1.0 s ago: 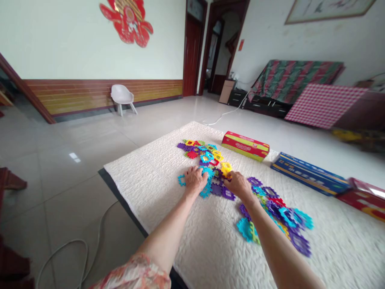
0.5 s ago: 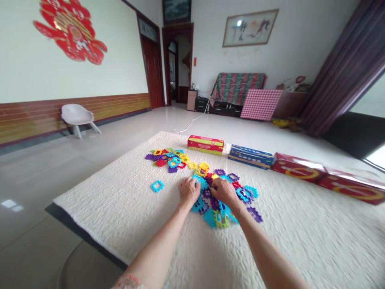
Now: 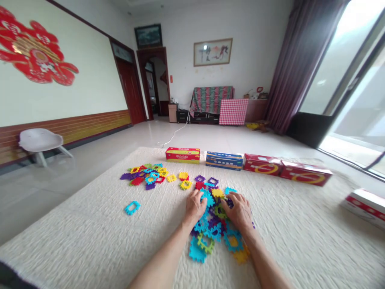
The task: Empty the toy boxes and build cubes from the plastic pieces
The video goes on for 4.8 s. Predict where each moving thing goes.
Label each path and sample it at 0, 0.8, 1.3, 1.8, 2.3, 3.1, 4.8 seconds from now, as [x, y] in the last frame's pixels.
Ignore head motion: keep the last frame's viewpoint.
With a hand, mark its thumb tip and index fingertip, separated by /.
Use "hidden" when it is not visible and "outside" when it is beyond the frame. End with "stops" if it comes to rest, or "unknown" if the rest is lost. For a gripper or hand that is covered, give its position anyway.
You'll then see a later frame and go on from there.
pile of colorful plastic pieces: [215, 221] [204, 184] [204, 184] [204, 184] [204, 184] [204, 184] [231, 222]
smaller bunch of colorful plastic pieces: [146, 174] [146, 174] [149, 178] [154, 184] [178, 196] [167, 204] hidden
turquoise square frame piece: [132, 208] [132, 208] [132, 208] [132, 208] [132, 208] [132, 208] [187, 233]
left hand: [203, 198]/[204, 194] [146, 173]/[150, 171] [141, 164]/[136, 165] [149, 173]/[148, 173] [176, 181]/[176, 180] [148, 186]/[148, 183] [143, 203]/[141, 202]
right hand: [223, 200]/[225, 198] [201, 186]/[199, 185] [148, 169]/[150, 163] unknown

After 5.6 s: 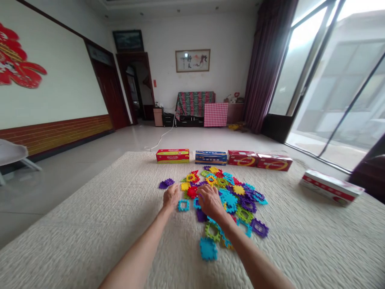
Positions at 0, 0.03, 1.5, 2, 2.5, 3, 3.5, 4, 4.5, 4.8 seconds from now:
pile of colorful plastic pieces: [223, 202] [222, 202] [214, 203] [213, 204] [214, 198] [211, 196] stops
left hand: [176, 189]/[179, 185] [173, 187]/[177, 183] [222, 247]/[220, 220] [226, 254]/[221, 223] [225, 239]/[223, 222] [226, 227]/[225, 220] [226, 228]/[225, 219] [218, 227]/[225, 218] [210, 190]/[214, 181] [206, 189]/[208, 180]
right hand: [200, 196]/[196, 194] [202, 194]/[198, 192] [246, 208]/[247, 204] [232, 232]/[234, 209] [231, 239]/[230, 222] [231, 232]/[231, 216] [235, 231]/[231, 214] [236, 230]/[230, 217] [222, 192]/[219, 185] [224, 193]/[222, 183]

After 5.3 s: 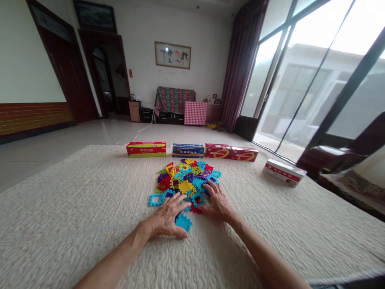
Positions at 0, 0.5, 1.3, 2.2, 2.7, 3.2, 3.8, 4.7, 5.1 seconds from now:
pile of colorful plastic pieces: [187, 186] [188, 181] [188, 178] [187, 179] [186, 178] [189, 179] stops
left hand: [186, 238]/[191, 205] [188, 206]/[188, 190] [184, 196]/[187, 190] [163, 170]/[162, 168] [168, 168]/[168, 168] [169, 169]/[170, 170] [169, 169]/[170, 170] [169, 169]/[170, 169] [158, 174]/[160, 173]
right hand: [200, 206]/[203, 186] [197, 213]/[194, 187] [199, 194]/[191, 184] [217, 169]/[220, 166] [211, 170]/[213, 167] [210, 174]/[211, 171] [209, 178]/[211, 173] [207, 176]/[212, 172] [206, 172]/[205, 167]

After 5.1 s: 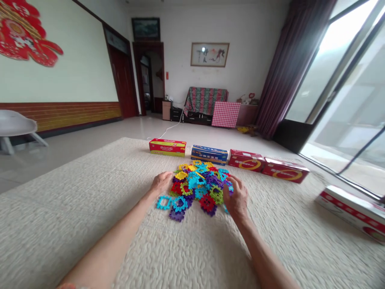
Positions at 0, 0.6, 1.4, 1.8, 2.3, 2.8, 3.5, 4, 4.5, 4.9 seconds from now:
red plastic piece: hidden hidden hidden hidden hidden hidden [198, 196] [198, 196] [191, 188] [187, 186]
left hand: [171, 175]/[174, 174] [171, 176]/[175, 172] [183, 175]/[183, 173] [189, 173]/[188, 172] [197, 175]/[202, 172] [204, 172]/[206, 173] [237, 193]/[240, 193] [188, 175]/[186, 172] [189, 189]/[182, 182] [183, 189]/[181, 179]
right hand: [224, 184]/[224, 178] [181, 176]/[178, 177] [252, 191]/[252, 185] [248, 198]/[247, 193] [250, 200]/[248, 193] [252, 201]/[248, 194] [242, 201]/[242, 190] [249, 202]/[249, 195] stops

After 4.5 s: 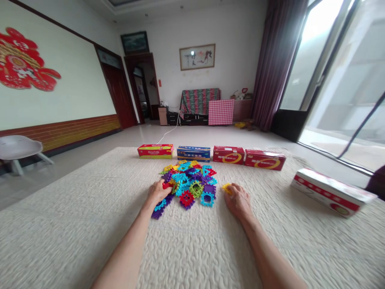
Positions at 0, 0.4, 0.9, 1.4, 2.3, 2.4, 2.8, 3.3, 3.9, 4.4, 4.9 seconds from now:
turquoise square frame piece: [149, 204] [149, 204] [149, 204] [162, 200] [158, 200] [155, 199] [150, 198] [153, 200] [156, 208] [160, 208] [184, 178]
red plastic piece: [167, 185] [165, 185] [181, 177] [180, 181] [180, 181] [180, 181] [180, 181] [180, 181] [180, 181] [180, 181] hidden
left hand: [171, 188]/[165, 183] [165, 188]/[164, 179] [180, 177]/[179, 164] [167, 209]/[161, 191] [161, 200]/[159, 196] [158, 199]/[157, 197] [149, 198]/[151, 195] [152, 192]/[154, 187] [163, 212]/[158, 193] [162, 211]/[165, 200] [187, 173]/[185, 165]

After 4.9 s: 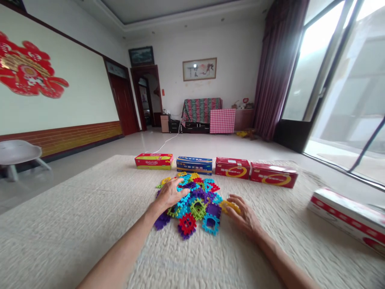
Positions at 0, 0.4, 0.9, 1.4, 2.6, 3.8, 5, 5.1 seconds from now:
turquoise square frame piece: [182, 193] [181, 203] stops
left hand: [186, 189]/[184, 179] [181, 175]/[184, 173] [181, 180]/[181, 182] [196, 184]/[199, 186] [194, 179]/[194, 180] [196, 177]/[198, 177] [174, 179]/[169, 176] [173, 181]/[170, 178]
right hand: [230, 206]/[227, 202] [229, 204]/[226, 204] [230, 205]/[226, 205] [228, 211]/[225, 202] [228, 209]/[224, 203] [247, 206]/[241, 205] [237, 207]/[235, 207] [237, 207]/[235, 207]

